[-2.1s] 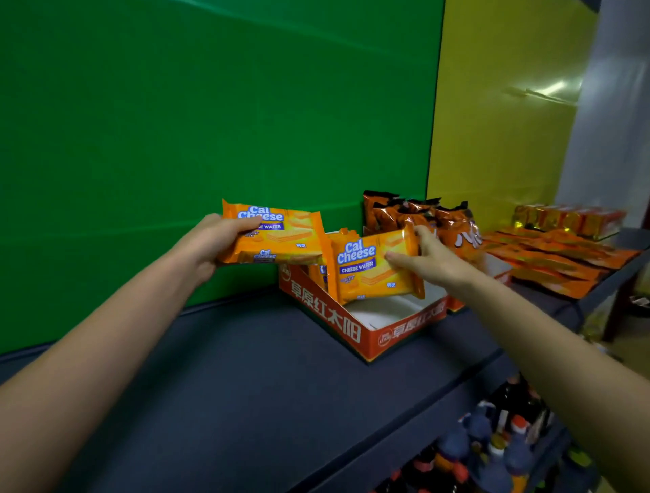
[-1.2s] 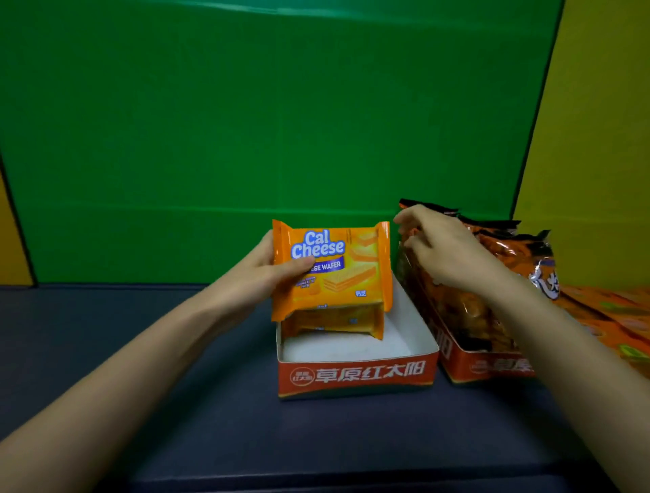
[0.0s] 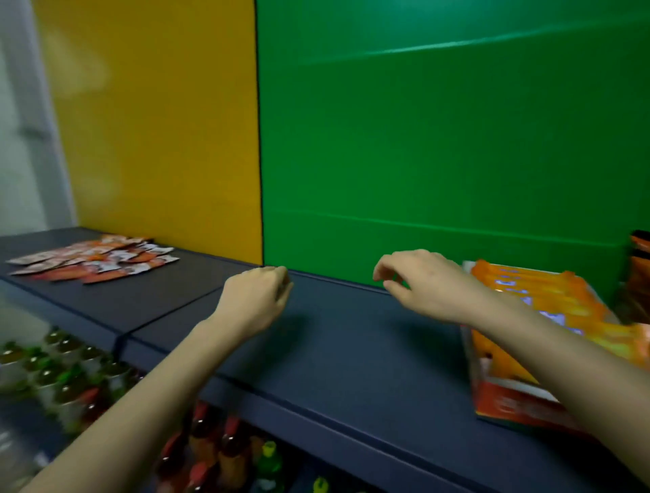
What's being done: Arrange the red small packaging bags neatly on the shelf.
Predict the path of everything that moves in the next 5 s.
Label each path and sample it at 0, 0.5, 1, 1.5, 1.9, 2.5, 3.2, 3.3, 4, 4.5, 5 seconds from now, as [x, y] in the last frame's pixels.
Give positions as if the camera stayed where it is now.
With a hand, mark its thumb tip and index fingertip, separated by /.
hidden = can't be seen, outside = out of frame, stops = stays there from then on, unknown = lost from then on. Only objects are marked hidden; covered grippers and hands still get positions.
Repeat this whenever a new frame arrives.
red and white snack packet: hidden hidden [157, 263] [157, 263] [157, 263] [157, 263] [151, 274] [150, 274] [205, 266] [266, 286] [262, 279]
red and white snack packet: hidden [117, 274] [117, 274] [117, 274] [114, 278] [139, 271] [158, 260] [158, 257] [220, 259] [285, 278] [281, 271]
red and white snack packet: hidden hidden [70, 269] [70, 269] [85, 273] [82, 271] [114, 241] [115, 240] [131, 248] [222, 256] [232, 255]
red and white snack packet: hidden hidden hidden [63, 264] [76, 266] [57, 285] [105, 263] [104, 263] [114, 267] [211, 277] [225, 275]
left hand: [294, 276]/[285, 275] [58, 286]/[59, 288] [1, 285]/outside [63, 265]/[62, 264] [82, 272]/[74, 261] [81, 269]/[90, 256] [113, 240]/[113, 236] [113, 239]/[113, 235] [129, 249]/[133, 244] [220, 253]/[215, 247] [232, 253]/[224, 247]
right hand: [381, 277]/[371, 273] [134, 283]/[134, 282] [88, 284]/[111, 287] [105, 263]/[145, 271] [98, 263]/[152, 266] [125, 269]/[153, 265] [145, 261]/[175, 258] [145, 261]/[173, 257] [207, 261]/[220, 257] [272, 285]/[281, 277] [271, 272]/[290, 270]

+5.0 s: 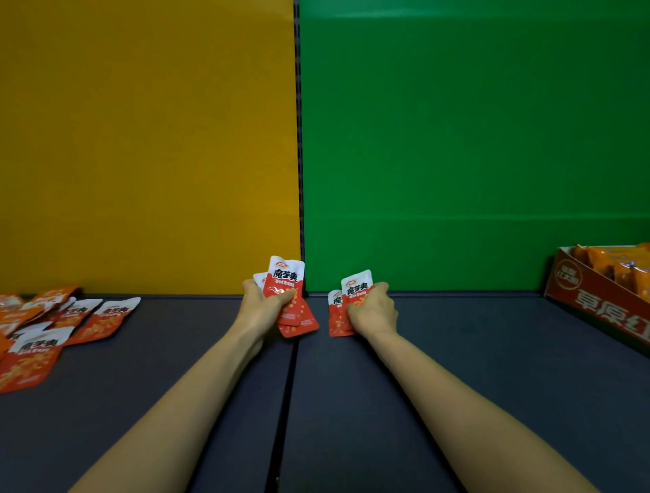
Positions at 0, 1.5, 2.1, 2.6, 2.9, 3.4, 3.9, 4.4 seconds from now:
red and white snack packet: [357, 297] [365, 315] [373, 311] stops
red and white snack packet: [284, 290] [305, 300] [410, 299] [405, 314] [402, 314] [431, 311] stops
red and white snack packet: [299, 322] [308, 342] [305, 335] [328, 365] [336, 370] [345, 354] stops
left hand: [293, 287]/[271, 281] [316, 300]/[294, 285] [312, 309]/[316, 306] [340, 339]/[317, 343] [344, 337]/[315, 339] [283, 310]/[273, 314] [30, 326]/[26, 326] outside
right hand: [352, 302]/[371, 294] [364, 283]/[373, 292] [421, 282]/[417, 287] [426, 296]/[428, 299] [422, 297]/[431, 298] [355, 292]/[349, 287] [98, 326]/[101, 327] outside/[73, 324]

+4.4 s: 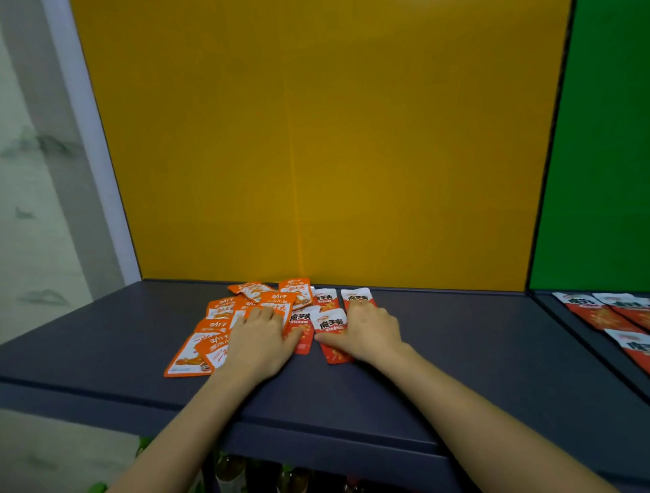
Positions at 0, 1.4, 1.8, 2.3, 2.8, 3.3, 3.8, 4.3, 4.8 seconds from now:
red and white snack packet: [357, 298] [367, 293] hidden hidden hidden hidden hidden [394, 237] outside
red and white snack packet: [333, 333] [361, 304] [375, 297] [382, 293] [378, 296] [379, 296] [384, 293] [430, 254] outside
red and white snack packet: hidden hidden hidden hidden hidden [349, 296] [356, 290] [359, 264] [546, 276]
red and white snack packet: hidden hidden hidden hidden hidden hidden hidden [350, 330] [544, 363]
red and white snack packet: [302, 329] [310, 336] [336, 312] [324, 296] [328, 309] [333, 310] [338, 306] [346, 289] [531, 310]
left hand: [301, 322]/[279, 318] [325, 322]/[292, 316] [351, 303]/[331, 295] [333, 287]/[310, 283] [338, 301]/[308, 287] [349, 302]/[313, 288] [353, 304]/[328, 294] [366, 276]/[361, 271] [561, 292]/[548, 287]
right hand: [314, 329]/[350, 308] [351, 307]/[379, 288] [361, 296]/[384, 281] [369, 289]/[393, 277] [365, 294]/[387, 280] [365, 292]/[388, 279] [371, 287]/[388, 285] [407, 247]/[412, 246] outside

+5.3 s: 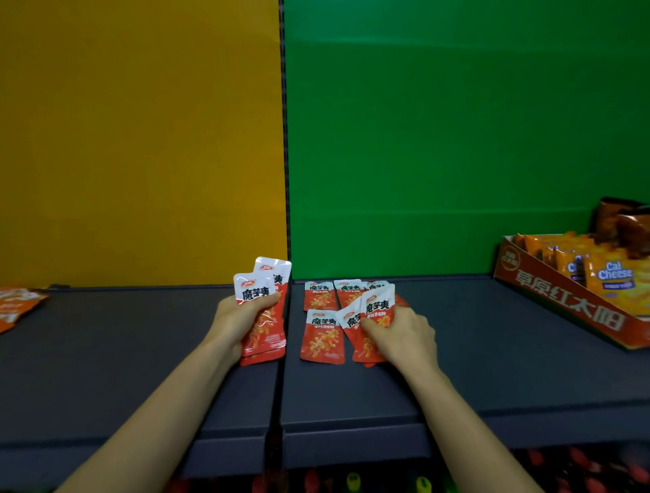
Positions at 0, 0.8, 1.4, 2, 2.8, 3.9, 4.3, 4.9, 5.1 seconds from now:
red and white snack packet: [352, 324] [356, 335] [364, 335] [364, 335] [360, 334] [357, 328] stops
red and white snack packet: [377, 320] [380, 311] [414, 307] [408, 328] [398, 321] stops
red and white snack packet: [273, 285] [284, 289] [279, 288] [280, 287] [279, 287] [315, 300] [342, 354] [329, 392] [329, 392]
red and white snack packet: [263, 356] [264, 362] [260, 364] [260, 364] [260, 364] [287, 415] [246, 395] [292, 400] [321, 403]
red and white snack packet: [259, 313] [264, 317] [260, 319] [260, 318] [260, 319] [287, 348] [238, 342] [289, 345] [326, 343]
left hand: [280, 295]/[274, 293] [287, 302]/[281, 299] [282, 301]/[277, 297] [283, 302]/[276, 298] [282, 302]/[275, 298] [315, 321]/[310, 307] [262, 314]/[263, 313] [297, 327]/[302, 330] [334, 327]/[334, 320]
right hand: [364, 314]/[382, 325] [367, 313]/[386, 329] [398, 299]/[408, 301] [398, 316]/[420, 318] [373, 353]/[362, 323] [318, 300]/[329, 316] [350, 328]/[364, 343] [341, 333]/[365, 353] [342, 324]/[360, 361]

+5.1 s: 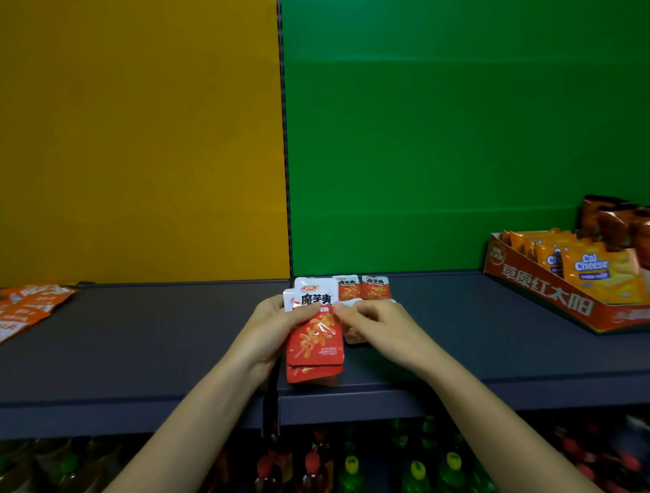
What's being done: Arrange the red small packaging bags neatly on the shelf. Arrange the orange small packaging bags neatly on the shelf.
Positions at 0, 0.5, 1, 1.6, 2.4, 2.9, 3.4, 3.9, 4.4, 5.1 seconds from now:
red and white snack packet: [311, 370] [354, 353] [363, 340] [368, 346] [365, 348] [365, 348] hidden hidden hidden hidden
red and white snack packet: [316, 321] [384, 313] [413, 342] [412, 345] hidden hidden hidden hidden hidden hidden
bunch of orange snack packets: hidden hidden hidden hidden outside outside outside outside [7, 338] [45, 327]
left hand: [323, 308]/[324, 303] [351, 303]/[365, 312] [355, 301]/[336, 317] [359, 313]/[336, 327] [247, 302]/[246, 290] [3, 353]/[3, 344] outside outside outside outside
right hand: [329, 303]/[345, 335] [391, 309]/[398, 327] [417, 331]/[431, 354] [415, 336]/[439, 353] [323, 305]/[327, 307] [65, 356]/[71, 347] outside outside/[38, 302] outside/[52, 304] [10, 329]/[70, 304]

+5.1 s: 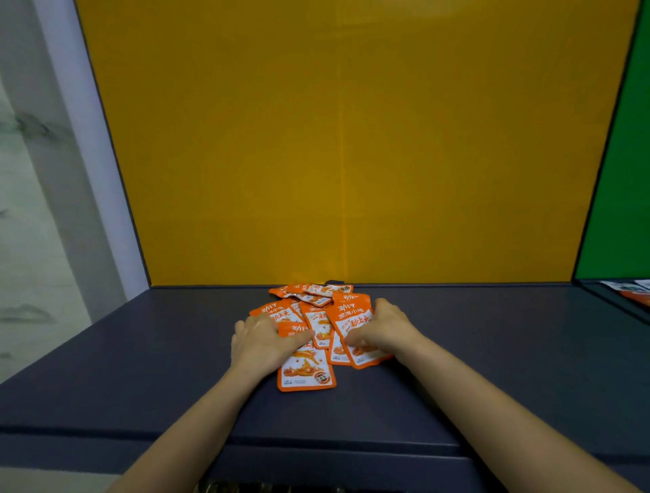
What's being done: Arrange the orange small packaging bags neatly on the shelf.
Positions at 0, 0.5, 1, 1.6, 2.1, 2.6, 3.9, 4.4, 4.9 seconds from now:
bunch of orange snack packets: [305, 359] [309, 356] [306, 353] [302, 363] [298, 332] [322, 334] [369, 326] [375, 318] [447, 304]
bunch of orange snack packets: [359, 334] [356, 330] [357, 331] [421, 301] [428, 292] [441, 292] [411, 309] [416, 306] [570, 316]
left hand: [311, 326]/[279, 338] [315, 320]/[284, 316] [320, 318]/[293, 303] [321, 334]/[293, 303] [316, 301]/[295, 274] [343, 303]/[315, 284] [383, 307]/[348, 295] [390, 308]/[386, 304] [457, 296]/[450, 294]
right hand: [342, 338]/[368, 309] [333, 331]/[366, 312] [335, 334]/[358, 316] [404, 301]/[404, 297] [411, 288]/[411, 284] [423, 287]/[424, 283] [399, 297]/[398, 299] [403, 293]/[401, 294] [553, 301]/[554, 305]

